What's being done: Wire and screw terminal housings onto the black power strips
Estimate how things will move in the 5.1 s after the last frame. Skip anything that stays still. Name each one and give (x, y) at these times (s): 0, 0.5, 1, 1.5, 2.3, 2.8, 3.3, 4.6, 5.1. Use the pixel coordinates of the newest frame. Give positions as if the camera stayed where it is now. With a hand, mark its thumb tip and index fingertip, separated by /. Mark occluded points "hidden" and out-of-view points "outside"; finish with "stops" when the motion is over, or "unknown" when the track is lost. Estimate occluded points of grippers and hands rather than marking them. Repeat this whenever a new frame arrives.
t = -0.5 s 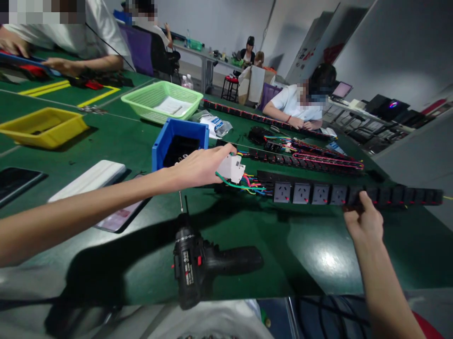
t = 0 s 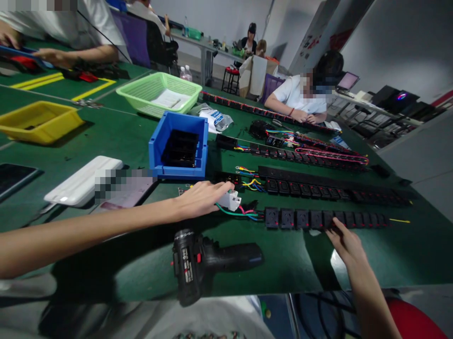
black socket strip with white breaker and wires: (317, 219) (316, 216) (317, 216) (322, 214) (319, 213) (316, 210) (315, 210) (316, 211) (319, 212)
left hand: (217, 204)/(231, 191) (220, 211)/(233, 192) (224, 206)/(229, 192) (236, 207)/(239, 199) (220, 210)/(224, 206) (221, 210)/(222, 209) (213, 207)/(212, 208) (205, 184)/(206, 185) (183, 160)/(184, 154)
right hand: (333, 221)/(334, 220) (346, 222)/(349, 221) (262, 221)/(262, 208) (277, 212)/(276, 203) (241, 202)/(243, 192) stops

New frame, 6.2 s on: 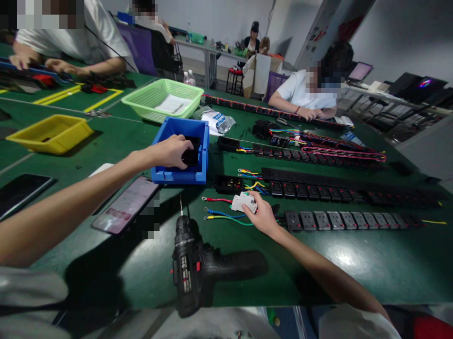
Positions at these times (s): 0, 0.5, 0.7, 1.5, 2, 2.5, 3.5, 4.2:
black socket strip with white breaker and wires: (330, 220) (330, 221) (329, 221) (345, 221) (339, 216) (333, 215) (330, 213) (328, 210)
black terminal housing: (188, 155) (187, 162) (194, 182) (216, 207) (218, 205) (216, 206) (218, 218) (220, 218)
left hand: (185, 163)/(193, 148) (187, 170)/(193, 153) (196, 191)/(203, 173) (218, 218)/(226, 202) (218, 213)/(227, 196) (213, 212)/(223, 197) (216, 228)/(225, 208) (221, 228)/(227, 209)
right hand: (244, 206)/(246, 195) (244, 206)/(246, 195) (245, 207)/(247, 196) (269, 205)/(272, 193) (255, 221)/(253, 207) (255, 209)/(252, 207) (242, 222)/(241, 221) (242, 225)/(241, 224)

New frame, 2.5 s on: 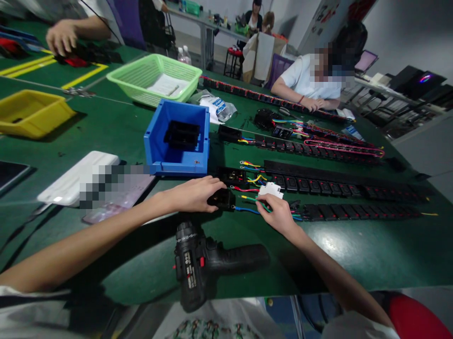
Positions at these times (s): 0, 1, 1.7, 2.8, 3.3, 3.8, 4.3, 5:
black socket strip with white breaker and wires: (341, 212) (339, 211) (337, 209) (334, 207) (333, 206) (334, 207) (335, 207) (343, 212)
black terminal housing: (218, 200) (221, 212) (223, 212) stops
left hand: (216, 207)/(226, 191) (220, 223)/(229, 203) (225, 223)/(231, 203) (230, 222)/(235, 202) (230, 222)/(236, 201) (229, 220)/(237, 200) (231, 214)/(236, 198) (192, 159)/(197, 157)
right hand: (259, 204)/(255, 201) (246, 217)/(245, 215) (246, 219)/(244, 218) (246, 220)/(244, 218) (246, 220)/(244, 217) (247, 219)/(244, 217) (249, 216)/(247, 215) (251, 215)/(250, 215)

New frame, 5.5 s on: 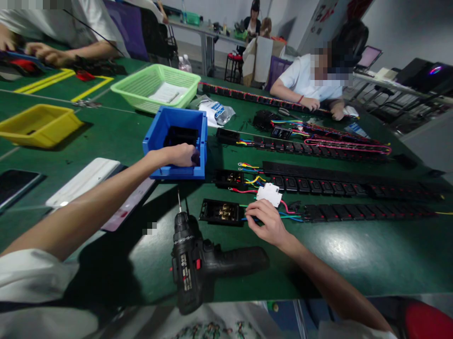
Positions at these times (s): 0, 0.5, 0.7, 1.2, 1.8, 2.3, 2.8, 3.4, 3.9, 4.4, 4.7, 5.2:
left hand: (193, 164)/(196, 162) (196, 162)/(197, 161) (194, 158)/(195, 158) (226, 201)/(229, 202) (235, 254)/(237, 254) (246, 256)/(237, 253) (244, 242)/(251, 241) (250, 227)/(254, 221) (248, 224)/(251, 220) stops
right hand: (249, 217)/(247, 217) (249, 217)/(247, 218) (250, 218)/(247, 218) (249, 223)/(245, 220) (246, 233)/(244, 235) (246, 233)/(245, 236) (253, 228)/(250, 225) (250, 228)/(251, 223) stops

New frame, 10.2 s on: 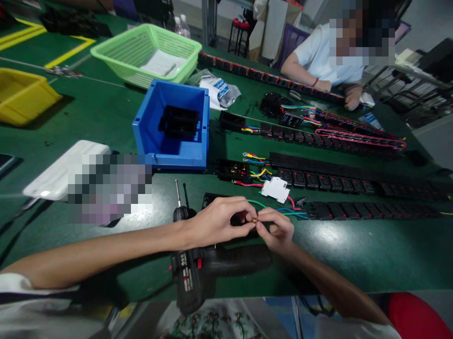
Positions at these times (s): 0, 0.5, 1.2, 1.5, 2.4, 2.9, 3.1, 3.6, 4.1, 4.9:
small brass screw: (255, 220) (255, 221) (249, 220) (249, 221) (249, 205) (242, 183) (238, 172) (233, 175) (210, 208) (208, 215)
black cordless drill: (205, 262) (205, 262) (205, 262) (205, 262) (205, 262) (207, 265) (215, 298) (299, 272) (292, 259) (292, 257)
left hand: (254, 225)/(256, 222) (254, 226)/(256, 223) (245, 222)/(251, 220) (246, 225)/(251, 223) (249, 211)/(255, 207) (243, 188)/(248, 182) (239, 178)/(244, 171) (234, 181)/(238, 174) (212, 211)/(215, 204) (207, 221)/(216, 210)
right hand: (256, 224)/(255, 222) (256, 225)/(256, 223) (257, 233)/(254, 228) (252, 230)/(253, 219) (240, 258)/(238, 233) (213, 284)/(208, 243) (231, 320)/(223, 262) (305, 297)/(282, 292) (296, 276)/(276, 289) (298, 278)/(277, 283)

